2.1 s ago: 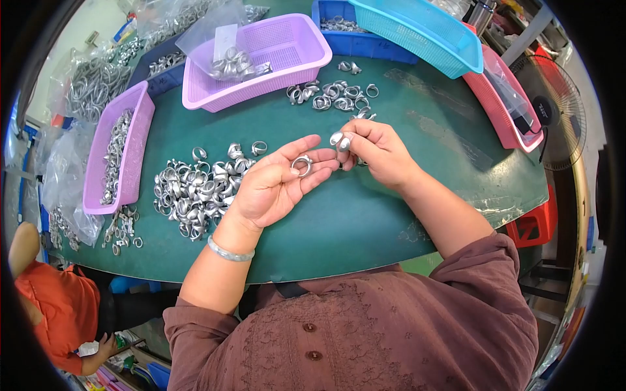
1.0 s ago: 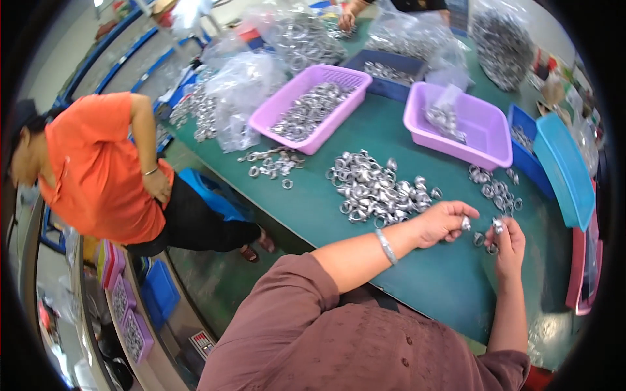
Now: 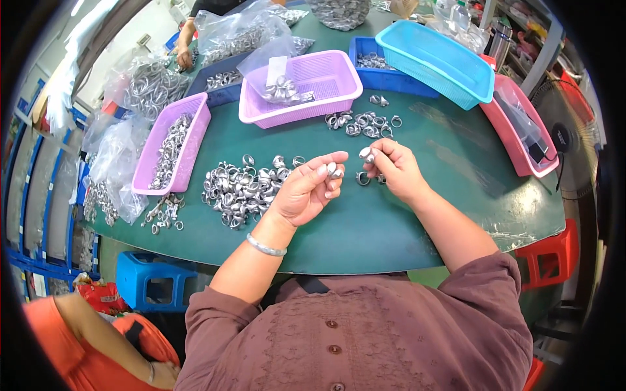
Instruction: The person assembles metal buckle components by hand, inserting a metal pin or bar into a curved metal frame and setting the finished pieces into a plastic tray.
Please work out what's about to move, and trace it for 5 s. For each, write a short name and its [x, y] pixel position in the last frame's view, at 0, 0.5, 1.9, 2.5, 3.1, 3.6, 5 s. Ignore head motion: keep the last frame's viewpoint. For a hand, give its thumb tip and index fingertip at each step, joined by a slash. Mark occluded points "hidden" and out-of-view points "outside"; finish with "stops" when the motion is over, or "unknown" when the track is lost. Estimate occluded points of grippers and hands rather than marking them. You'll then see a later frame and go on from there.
bunch of silver rings: [335, 171] [330, 170] [329, 183] [334, 188] [338, 186] [330, 183] [332, 187]
silver domed ring: [367, 154] [364, 156] [363, 158] [362, 161] [347, 168] [337, 164] [346, 178]
left hand: [324, 165]/[346, 155] [320, 168]/[335, 154] [322, 174]/[338, 159] [327, 167]/[347, 165] [341, 160]/[356, 160] [325, 158]/[349, 161] [352, 188]/[352, 178]
right hand: [372, 150]/[364, 155] [371, 153]/[365, 158] [369, 154]/[365, 160] [367, 157]/[363, 163] [361, 165]/[362, 170] [372, 155]/[370, 150] [358, 178]/[361, 175]

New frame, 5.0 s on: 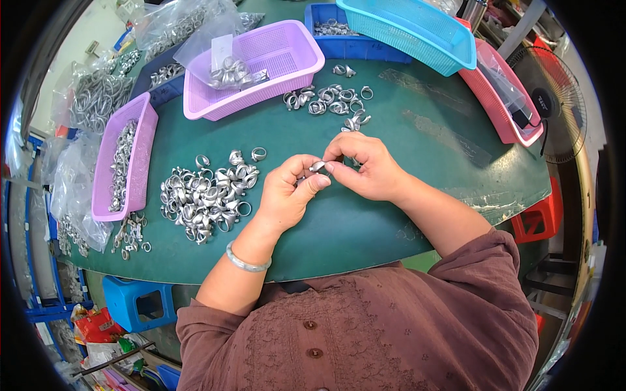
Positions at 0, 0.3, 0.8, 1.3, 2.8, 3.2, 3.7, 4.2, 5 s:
left hand: [325, 178]/[323, 165] [324, 179]/[320, 165] [325, 181]/[319, 165] [326, 178]/[321, 166] [305, 160]/[322, 174] [307, 161]/[320, 176] [308, 163]/[321, 169] [306, 163]/[320, 172] [299, 153]/[317, 171]
right hand: [331, 166]/[333, 162] [334, 166]/[331, 160] [330, 171]/[330, 162] [330, 164]/[329, 161] [329, 178]/[323, 167] [328, 178]/[324, 165] [328, 177]/[330, 160] [328, 178]/[330, 163] [326, 162]/[326, 156]

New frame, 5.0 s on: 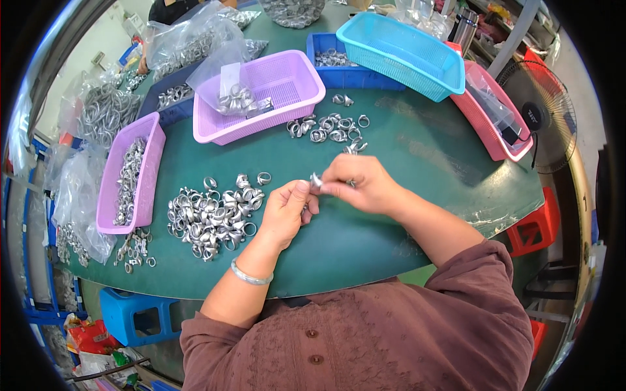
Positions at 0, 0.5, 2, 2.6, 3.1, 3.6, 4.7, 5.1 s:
silver domed ring: [316, 181] [325, 58] hidden hidden hidden hidden hidden hidden
silver domed ring: hidden hidden [317, 176] [317, 182] [313, 185] [310, 182] [322, 190] hidden
silver domed ring: [337, 188] [337, 188] [337, 188] [337, 188] [337, 188] [337, 188] [321, 182] [320, 183]
left hand: [303, 178]/[319, 194] [286, 167]/[315, 178] [311, 183]/[317, 180] [306, 180]/[316, 177] [304, 182]/[315, 173] [302, 180]/[313, 172] [324, 198]/[322, 188] [323, 196]/[322, 186]
right hand: [328, 186]/[327, 180] [324, 54]/[328, 52] [322, 182]/[314, 167] [328, 186]/[321, 173] [331, 186]/[324, 169] [341, 195]/[340, 179] [332, 194]/[328, 178] [331, 193]/[328, 181]

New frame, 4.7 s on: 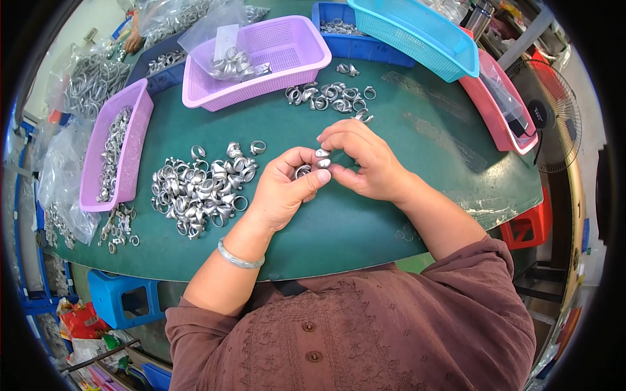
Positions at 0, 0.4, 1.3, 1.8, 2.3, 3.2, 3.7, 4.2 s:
bunch of silver rings: [302, 172] [304, 170] [298, 170] [303, 176] [306, 179] [311, 183] [310, 176] [293, 167]
silver domed ring: hidden hidden [350, 126] [347, 123] [334, 140] [327, 155] [318, 157] hidden
left hand: [325, 172]/[324, 160] [324, 169]/[323, 158] [296, 155]/[315, 141] [304, 158]/[313, 154] [313, 161]/[316, 150] [315, 159]/[323, 161] [306, 154]/[324, 155] [277, 138]/[308, 142]
right hand: [333, 168]/[331, 149] [333, 166]/[331, 153] [362, 131]/[353, 122] [356, 129]/[351, 123] [351, 138]/[340, 122] [332, 150]/[330, 150] [336, 151]/[335, 149] [331, 179]/[325, 153]

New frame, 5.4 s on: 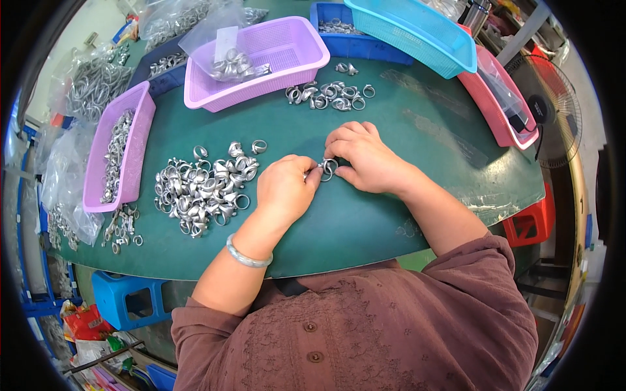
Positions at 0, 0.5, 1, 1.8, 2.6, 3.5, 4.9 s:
bunch of silver rings: hidden [300, 175] [288, 173] [294, 170] [302, 172] [300, 175] [313, 181]
silver domed ring: [325, 170] [325, 169] [324, 154] [320, 145] [306, 143] hidden hidden
silver domed ring: hidden [334, 170] [334, 170] [334, 170] [331, 169] [335, 155] [332, 160]
left hand: [318, 171]/[313, 167] [315, 165]/[316, 162] [308, 159]/[309, 151] [319, 162]/[319, 154] [299, 154]/[316, 142] [296, 149]/[310, 152] [314, 157]/[322, 163]
right hand: [343, 170]/[333, 157] [344, 162]/[333, 154] [325, 168]/[320, 156] [334, 160]/[331, 151] [342, 162]/[333, 152] [339, 148]/[336, 143] [336, 156]/[328, 152]

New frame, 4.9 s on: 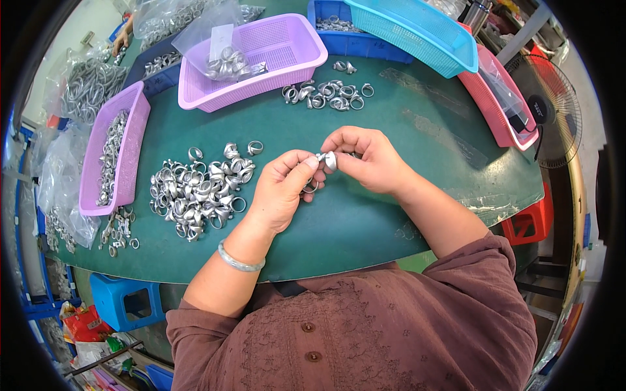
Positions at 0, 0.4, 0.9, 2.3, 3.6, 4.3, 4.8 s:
bunch of silver rings: [310, 183] [310, 183] [297, 173] [294, 177] [299, 172] [307, 185] [308, 186]
left hand: [312, 158]/[320, 165] [311, 159]/[320, 165] [316, 164]/[321, 159] [285, 149]/[300, 151] [326, 172]/[320, 159] [313, 160]/[321, 159] [313, 164]/[319, 165]

